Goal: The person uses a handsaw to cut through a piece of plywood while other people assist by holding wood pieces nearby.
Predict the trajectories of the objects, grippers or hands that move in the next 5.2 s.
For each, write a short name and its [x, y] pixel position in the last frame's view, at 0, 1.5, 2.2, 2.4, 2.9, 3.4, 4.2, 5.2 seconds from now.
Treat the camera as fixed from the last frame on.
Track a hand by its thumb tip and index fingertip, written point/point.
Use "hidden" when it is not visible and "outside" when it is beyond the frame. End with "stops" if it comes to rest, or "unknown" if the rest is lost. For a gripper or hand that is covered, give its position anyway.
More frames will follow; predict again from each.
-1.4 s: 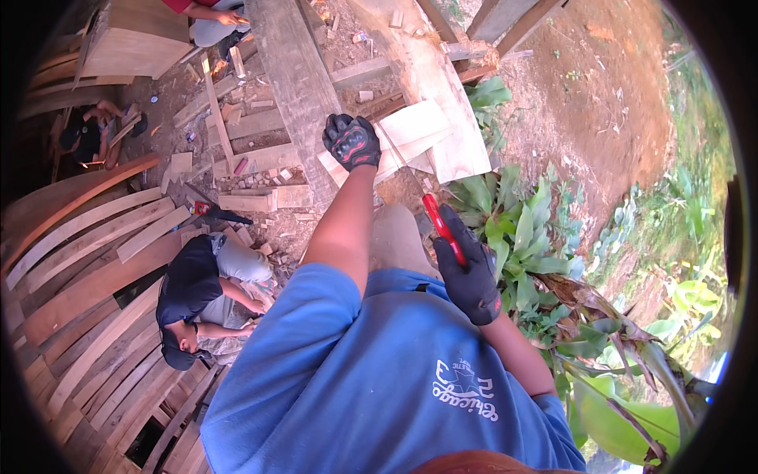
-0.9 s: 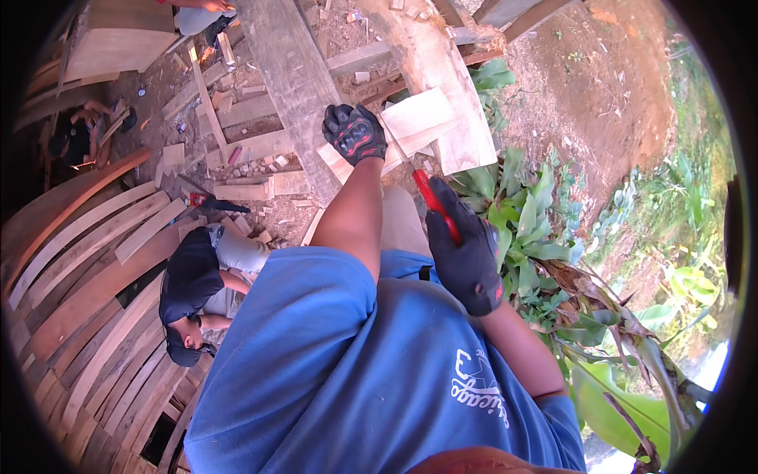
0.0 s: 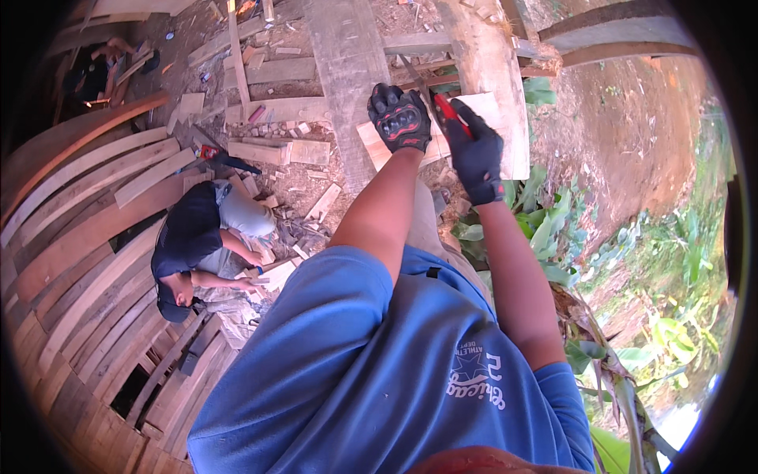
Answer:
handsaw with red handle: [436, 100] [437, 100] [472, 126] [490, 163] [496, 172] [464, 142] [420, 85] [433, 119]
left hand: [416, 93]/[405, 96] [425, 101]/[414, 106] [423, 101]/[411, 104] [424, 102]/[413, 106] [424, 105]/[411, 110] [427, 107]/[417, 114] [434, 118]/[420, 112] [426, 111]/[413, 109]
right hand: [450, 123]/[456, 105] [452, 120]/[458, 106] [494, 149]/[499, 127] [519, 203]/[522, 175] [516, 218]/[520, 184] [483, 186]/[482, 156] [426, 90]/[427, 83] [446, 148]/[451, 123]

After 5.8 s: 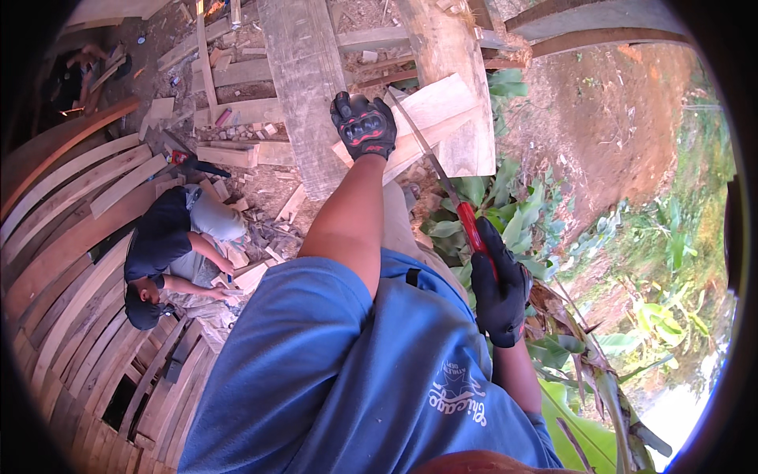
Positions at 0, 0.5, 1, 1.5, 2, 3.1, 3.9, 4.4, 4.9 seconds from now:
handsaw with red handle: [452, 192] [453, 170] [421, 141] [378, 76] [371, 72] [457, 186] [406, 119] [402, 118] [394, 109]
left hand: [381, 102]/[365, 105] [381, 103]/[368, 108] [383, 105]/[374, 111] [390, 116]/[379, 111] [395, 107]/[376, 98] [383, 103]/[368, 107] [382, 104]/[374, 110] [383, 106]/[372, 110] [375, 104]/[368, 101]
right hand: [478, 258]/[482, 223] [480, 228]/[481, 189] [437, 182]/[435, 152] [386, 88]/[387, 73] [374, 75]/[375, 69] [485, 262]/[488, 224] [423, 157]/[420, 127] [413, 151]/[416, 123] [401, 135]/[406, 112]

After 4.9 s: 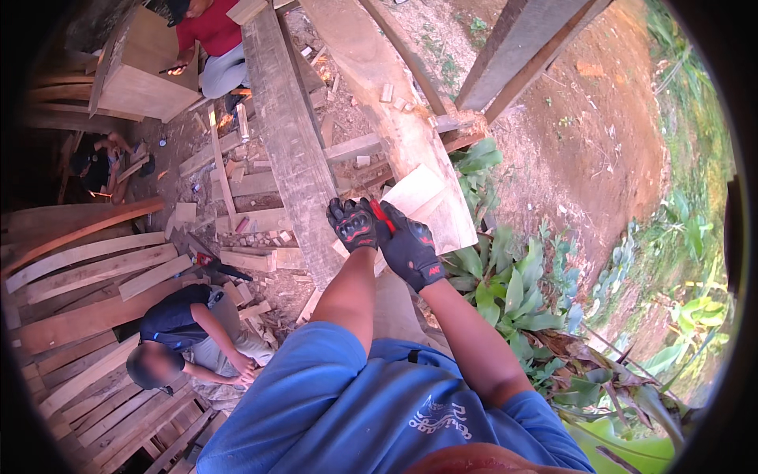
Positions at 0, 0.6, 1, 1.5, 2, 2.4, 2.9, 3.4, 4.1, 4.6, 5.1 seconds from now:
handsaw with red handle: [375, 207] [381, 209] [385, 210] [383, 208] [383, 196] [393, 212] [393, 208] [382, 201] [390, 206] [384, 194] [379, 189]
left hand: [369, 206]/[364, 204] [378, 207]/[376, 210] [374, 205]/[374, 221] stops
right hand: [383, 228]/[387, 209] [374, 195]/[380, 196] [394, 226]/[397, 212] [397, 230]/[400, 209] [397, 208]/[405, 201] [411, 245]/[412, 223] [409, 232]/[415, 213] [400, 223]/[398, 204] [403, 227]/[409, 212] [393, 202]/[399, 193] [383, 181]/[386, 179]

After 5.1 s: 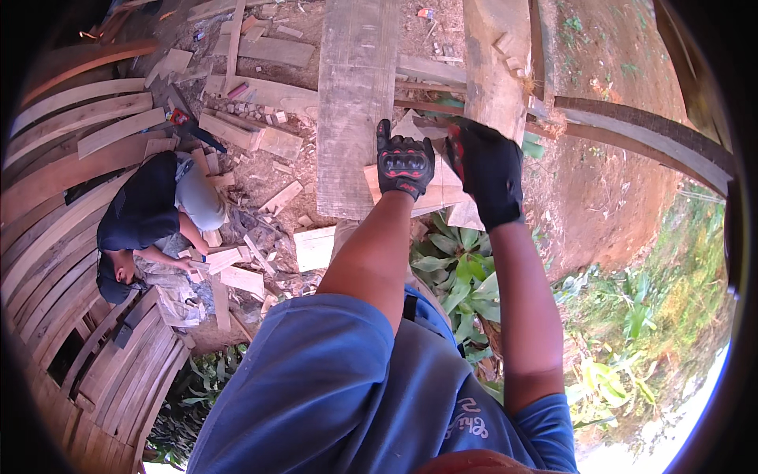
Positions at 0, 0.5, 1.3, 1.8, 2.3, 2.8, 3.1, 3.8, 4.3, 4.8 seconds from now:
handsaw with red handle: [451, 136] [453, 150] [466, 176] [475, 194] [482, 264] [470, 294] [467, 296] [469, 278] stops
right hand: [464, 132]/[462, 128] [463, 171]/[467, 157] [471, 85]/[472, 88] [478, 234]/[488, 210] [481, 326]/[495, 299] [461, 363]/[480, 339] [459, 365]/[477, 341] [468, 345]/[483, 322] [459, 350]/[475, 327] [461, 347]/[477, 321]

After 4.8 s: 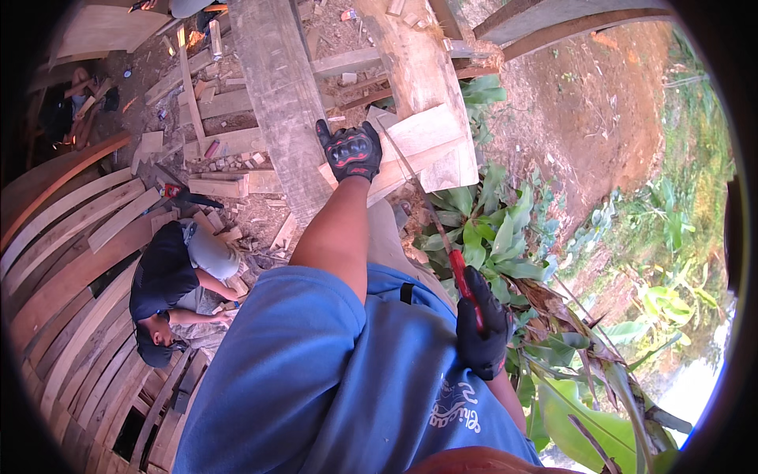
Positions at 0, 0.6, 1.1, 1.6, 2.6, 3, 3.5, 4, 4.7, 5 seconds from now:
handsaw with red handle: [443, 235] [415, 186] [369, 99] [352, 81] [440, 233] [424, 201] [393, 143] [409, 172] [435, 220] [422, 193]
left hand: [366, 124]/[357, 144] [368, 127]/[361, 144] [370, 141]/[369, 143] [371, 128]/[365, 144] [366, 124]/[358, 145] [367, 125]/[358, 146] [368, 129]/[362, 148] [375, 133]/[365, 140] [366, 125]/[358, 144] [367, 126]/[357, 144]
right hand: [461, 305]/[466, 272] [435, 233]/[432, 201] [377, 118]/[378, 104] [360, 75]/[363, 77] [462, 299]/[466, 267] [446, 261]/[447, 227] [408, 172]/[405, 146] [362, 100]/[367, 104] [456, 280]/[460, 245] [439, 244]/[440, 211]

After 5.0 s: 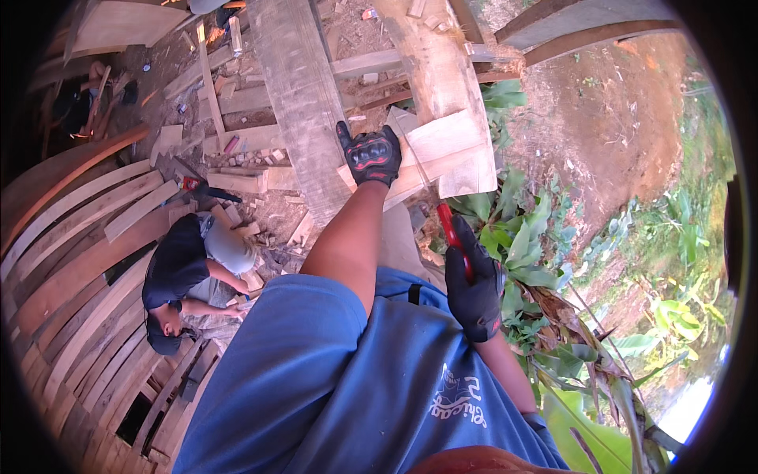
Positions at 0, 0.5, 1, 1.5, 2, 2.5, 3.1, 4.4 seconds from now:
handsaw with red handle: [438, 200] [405, 137] [380, 99] [452, 220] [424, 176] [394, 119] [390, 112] [430, 188]
left hand: [386, 129]/[376, 147] [388, 131]/[384, 147] [388, 131]/[383, 147] [386, 128]/[378, 148] [387, 132]/[379, 153] [388, 136]/[385, 151] [388, 130]/[384, 142] [398, 138]/[389, 137]
right hand: [454, 253]/[456, 220] [420, 165]/[420, 142] [390, 100]/[393, 99] [471, 274]/[477, 240] [440, 216]/[442, 187] [396, 134]/[397, 116] [395, 119]/[395, 112] [441, 230]/[449, 199]

